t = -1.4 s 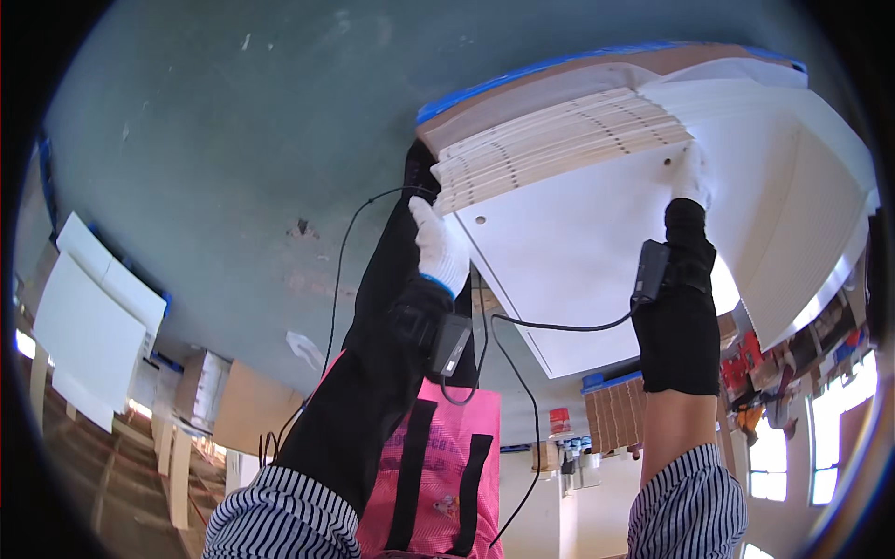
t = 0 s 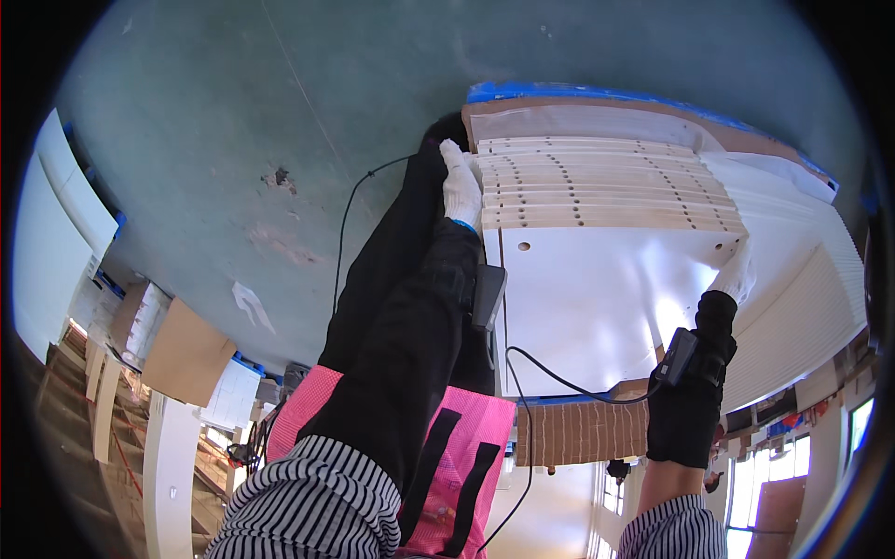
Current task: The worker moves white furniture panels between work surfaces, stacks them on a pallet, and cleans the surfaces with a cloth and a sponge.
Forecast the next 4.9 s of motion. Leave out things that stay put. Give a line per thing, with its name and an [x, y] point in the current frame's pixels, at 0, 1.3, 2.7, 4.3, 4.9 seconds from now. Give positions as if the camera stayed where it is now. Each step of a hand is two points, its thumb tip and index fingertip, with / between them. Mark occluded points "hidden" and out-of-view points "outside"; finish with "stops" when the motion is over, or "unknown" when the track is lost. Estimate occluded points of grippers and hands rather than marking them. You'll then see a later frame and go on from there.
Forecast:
left hand: [443, 143]/[487, 151] [454, 130]/[486, 144] [420, 178]/[444, 177] [505, 150]/[509, 158] [445, 180]/[499, 193]
right hand: [748, 238]/[732, 234] [755, 251]/[740, 252] [750, 241]/[731, 238] [746, 245]/[724, 237] [744, 247]/[733, 239]

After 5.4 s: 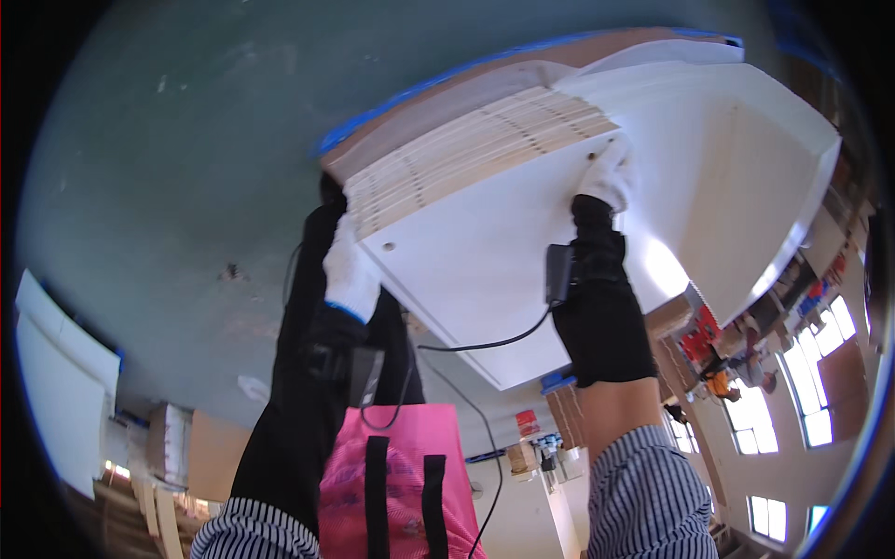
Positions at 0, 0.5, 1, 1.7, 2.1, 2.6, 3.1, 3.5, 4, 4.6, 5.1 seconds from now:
left hand: [347, 216]/[368, 207] [314, 216]/[329, 211] [291, 310]/[306, 312] [469, 362]/[462, 347] [531, 372]/[540, 349] [545, 336]/[569, 311] [559, 335]/[587, 315] [556, 332]/[581, 311] [563, 346]/[575, 327] [511, 461]/[500, 452] [553, 460]/[546, 450]
right hand: [619, 141]/[607, 140] [534, 224]/[582, 201] [429, 405]/[422, 410] [452, 413]/[438, 401] [477, 387]/[463, 367] [406, 331]/[413, 330] [415, 327]/[418, 303] [435, 318]/[431, 301] [471, 407]/[464, 392] [484, 456]/[474, 449] [535, 441]/[525, 433]

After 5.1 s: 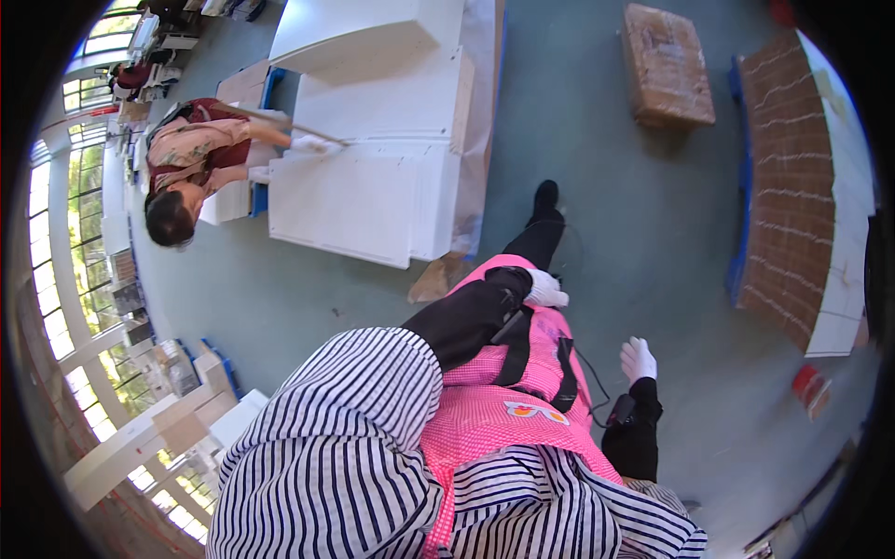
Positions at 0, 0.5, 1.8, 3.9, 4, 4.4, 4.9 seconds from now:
left hand: [564, 309]/[552, 302] [563, 84]/[554, 103] outside [274, 28]/[275, 29] [258, 37]/[260, 35] [207, 68]/[213, 64] [240, 52]/[240, 57]
right hand: [642, 339]/[630, 339] [689, 247]/[690, 260] outside outside outside [234, 5]/[240, 4] [197, 73]/[200, 71]

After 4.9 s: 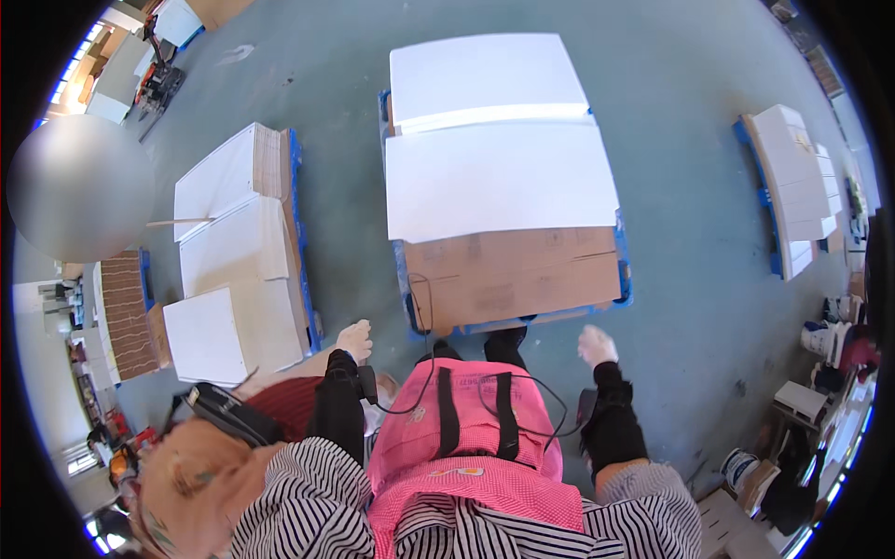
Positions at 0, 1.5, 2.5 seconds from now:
plain white furniture panel: [501, 177] [508, 192] [504, 208]
left hand: [371, 339]/[376, 329] [395, 209]/[392, 215] [380, 215]/[381, 201]
right hand: [591, 334]/[584, 336] [634, 213]/[625, 211] [624, 236]/[624, 248]

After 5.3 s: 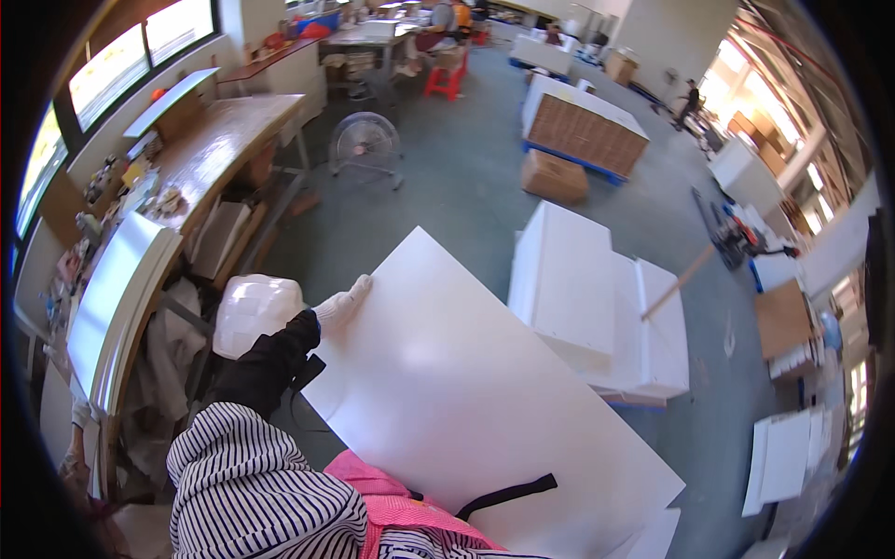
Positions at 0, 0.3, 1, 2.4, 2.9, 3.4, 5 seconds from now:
plain white furniture panel: [468, 398] [461, 345] [408, 205] [268, 171] [249, 172] [264, 210] [239, 127]
white cleaning cloth: hidden hidden hidden [162, 244] [162, 244] [165, 201] [224, 125]
left hand: [365, 288]/[376, 311] [307, 246]/[325, 255] [273, 159]/[289, 167] [190, 225]/[199, 231] [186, 204]/[197, 216] [175, 157]/[178, 170] [193, 110]/[196, 116]
right hand: [640, 490]/[630, 484] [645, 426]/[625, 416] [558, 202]/[549, 209] [323, 87]/[319, 99] [286, 98]/[285, 111] [288, 102]/[290, 112] [228, 103]/[221, 103]

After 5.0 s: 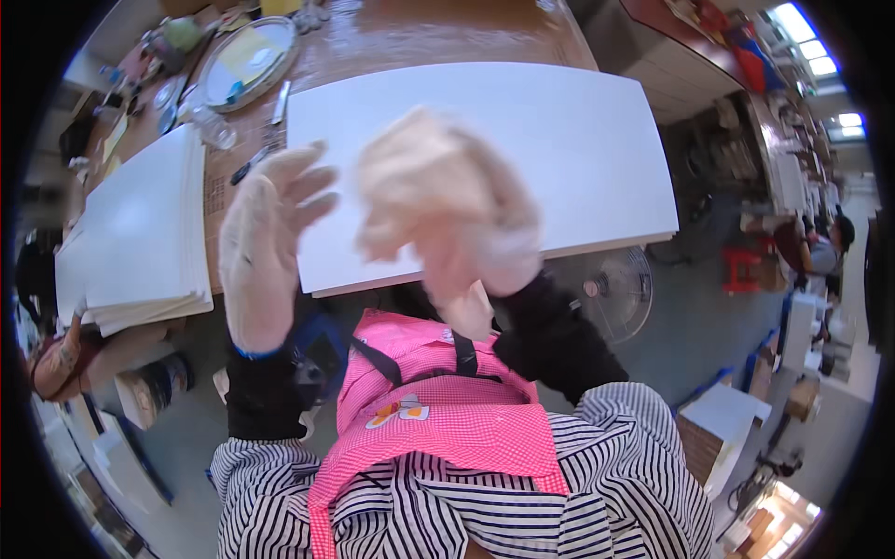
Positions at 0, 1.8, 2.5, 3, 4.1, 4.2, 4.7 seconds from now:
white cleaning cloth: [427, 189] [643, 172] [586, 77] [655, 156] [651, 156] [667, 186] [592, 127]
left hand: [257, 176]/[305, 152] [315, 233]/[285, 222] [317, 239]/[283, 227] [313, 237]/[284, 225] [312, 232]/[282, 219] [319, 224]/[291, 211] [331, 230]/[297, 216]
right hand: [455, 214]/[463, 142] [643, 179]/[661, 175] [582, 69]/[597, 64] [651, 166]/[675, 160] [647, 156]/[666, 159] [660, 187]/[685, 191] [590, 129]/[611, 119]

